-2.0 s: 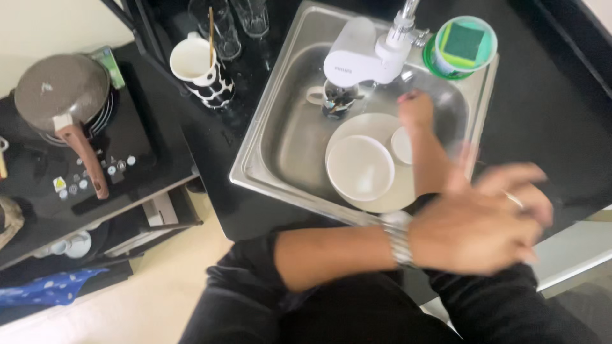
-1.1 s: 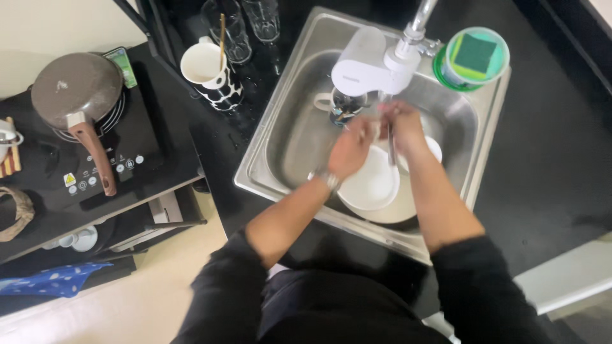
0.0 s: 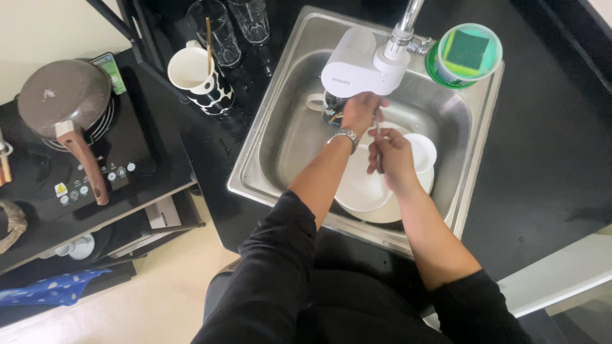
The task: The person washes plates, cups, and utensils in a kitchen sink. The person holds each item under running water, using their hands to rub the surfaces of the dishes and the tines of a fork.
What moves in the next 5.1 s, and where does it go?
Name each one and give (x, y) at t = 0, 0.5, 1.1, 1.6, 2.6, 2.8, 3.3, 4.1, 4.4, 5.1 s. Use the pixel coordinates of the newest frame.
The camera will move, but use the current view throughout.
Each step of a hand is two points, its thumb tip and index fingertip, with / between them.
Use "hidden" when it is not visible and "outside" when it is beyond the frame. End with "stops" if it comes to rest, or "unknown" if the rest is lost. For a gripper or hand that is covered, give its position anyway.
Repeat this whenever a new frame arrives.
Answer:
metal spoon: (379, 141) (365, 131) (364, 127) (369, 130) (375, 137) (377, 126) (378, 142) (370, 139) (368, 140) (376, 134)
left hand: (387, 100)/(390, 109) (379, 87)/(377, 94) (297, 64)/(256, 31) (349, 130)/(349, 123) (387, 99)/(391, 121) (386, 100)/(392, 116) (397, 105)/(400, 104) (336, 118)/(343, 103) (306, 81)/(286, 51) (331, 101)/(331, 98)
right hand: (378, 140)/(371, 139) (370, 89)/(358, 99) (366, 94)/(357, 107) (371, 92)/(366, 97) (375, 131)/(368, 134) (378, 131)/(370, 131) (384, 121)/(376, 126) (362, 96)/(356, 102) (361, 96)/(354, 107) (366, 88)/(358, 98)

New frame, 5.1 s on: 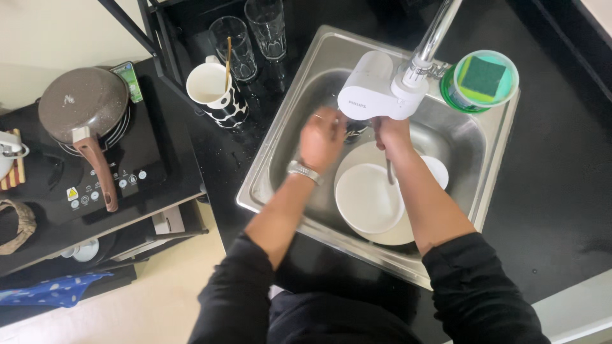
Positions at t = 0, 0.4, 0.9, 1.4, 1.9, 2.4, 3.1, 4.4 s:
metal spoon: (387, 158) (389, 170) (386, 152) (386, 146) (379, 144) (372, 130) (383, 152) (146, 58)
left hand: (344, 123)/(345, 120) (403, 117)/(396, 126) (401, 123)/(405, 135) (407, 131)/(399, 142) (400, 119)/(397, 139) (404, 120)/(407, 136) (401, 117)/(401, 122) (207, 79)/(202, 72)
right hand: (380, 111)/(371, 121) (398, 126)/(382, 139) (388, 151)/(378, 155) (388, 148)/(377, 151) (386, 126)/(374, 129) (378, 118)/(366, 123) (381, 171)/(372, 171) (389, 202)/(381, 203)

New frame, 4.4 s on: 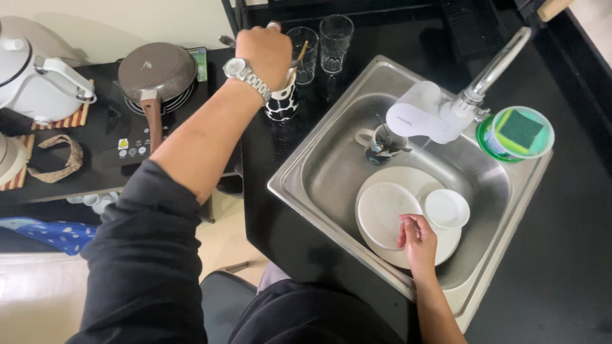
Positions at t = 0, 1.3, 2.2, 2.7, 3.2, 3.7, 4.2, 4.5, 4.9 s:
metal spoon: (232, 43) (266, 85) stops
metal fork: (400, 149) (400, 149) (399, 151) (405, 148) (416, 159) (428, 171) (422, 170) (421, 173) (422, 179)
left hand: (279, 72)/(275, 65) (324, 111)/(341, 94) (358, 173)/(366, 171) (358, 175)/(364, 173) (357, 175)/(364, 173) (359, 172)/(365, 171) (359, 176)/(367, 173) (383, 156)/(389, 152) (435, 150)/(433, 152)
right hand: (409, 226)/(401, 225) (423, 196)/(415, 195) (414, 138)/(408, 141) (403, 151)/(408, 157) (433, 136)/(437, 143) (440, 191)/(428, 193) (424, 195)/(417, 190) (422, 198)/(413, 192) (421, 203)/(412, 199)

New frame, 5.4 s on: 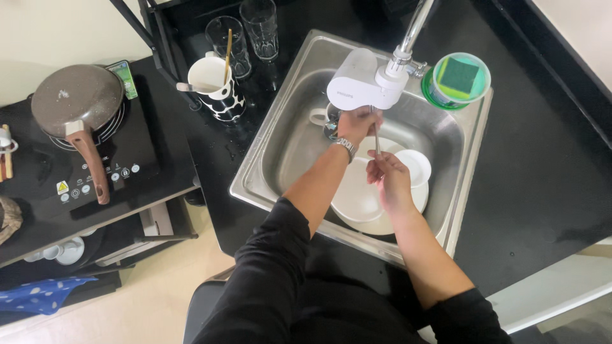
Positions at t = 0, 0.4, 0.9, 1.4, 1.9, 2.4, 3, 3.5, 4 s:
metal fork: (376, 140) (374, 139) (377, 144) (380, 140) (375, 137) (381, 134) (365, 132) (367, 128) (380, 131)
left hand: (388, 112)/(385, 111) (381, 106)/(376, 107) (380, 110)/(377, 106) (376, 106)/(379, 104) (391, 101)/(388, 111) (404, 102)/(394, 108) (381, 106)/(376, 106) (381, 114)/(365, 100) (383, 108)/(381, 104)
right hand: (378, 159)/(370, 155) (376, 162)/(368, 159) (384, 162)/(369, 160) (382, 164)/(378, 160) (375, 156)/(370, 153) (380, 157)/(373, 156) (361, 130)/(353, 134) (370, 121)/(359, 126) (390, 139)/(373, 146)

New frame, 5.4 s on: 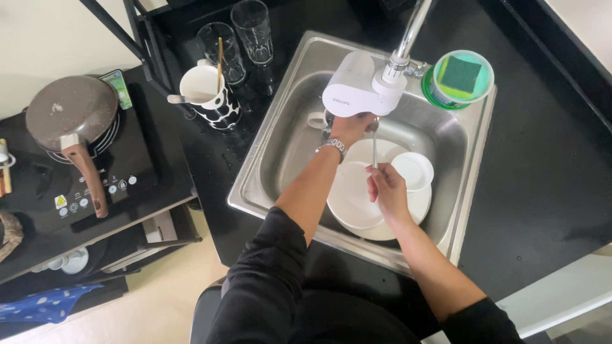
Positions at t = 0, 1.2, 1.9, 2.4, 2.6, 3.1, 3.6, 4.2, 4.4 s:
metal fork: (375, 148) (353, 136) (354, 132) (358, 132) (367, 131) (400, 125) (388, 145) (364, 127) (356, 129)
left hand: (384, 117)/(380, 119) (345, 153)/(341, 149) (346, 151)/(342, 149) (346, 150)/(342, 148) (359, 144)/(355, 141) (387, 109)/(381, 104) (392, 115)/(385, 115) (350, 147)/(349, 139) (340, 149)/(337, 145)
right hand: (376, 175)/(368, 175) (359, 116)/(358, 125) (351, 119)/(356, 126) (366, 109)/(366, 117) (379, 107)/(377, 112) (423, 141)/(420, 136) (397, 165)/(397, 159) (393, 117)/(390, 118) (375, 102)/(373, 104)

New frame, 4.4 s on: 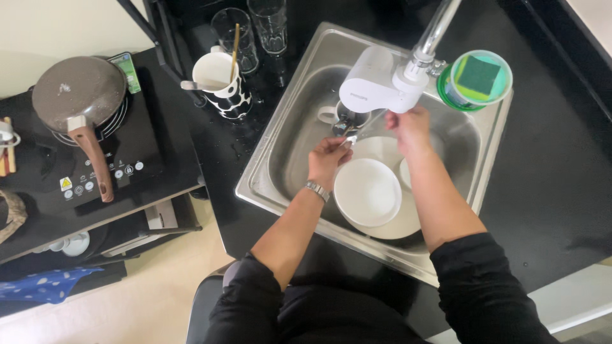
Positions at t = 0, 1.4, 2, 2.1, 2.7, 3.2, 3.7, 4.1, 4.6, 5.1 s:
metal fork: (368, 125) (337, 98) (223, 78) (223, 84) (217, 85) stops
metal utensil: hidden hidden (344, 105) (344, 105) (344, 105) (344, 105) (348, 99) (378, 102) (421, 107) (420, 143)
left hand: (353, 145)/(350, 141) (339, 155)/(340, 152) (334, 159)/(336, 155) (333, 158)/(335, 153) (335, 157)/(339, 153) (334, 157)/(339, 153) (334, 157)/(339, 152) (334, 158)/(339, 154) (334, 158)/(338, 154) (401, 124)/(399, 131)
right hand: (391, 99)/(389, 101) (323, 90)/(312, 88) (216, 75)/(210, 74) (217, 84)/(213, 83) (379, 111)/(373, 111) (351, 94)/(356, 80) (338, 93)/(343, 87) (369, 88)/(379, 76) (456, 106)/(460, 103) (451, 155)/(455, 157)

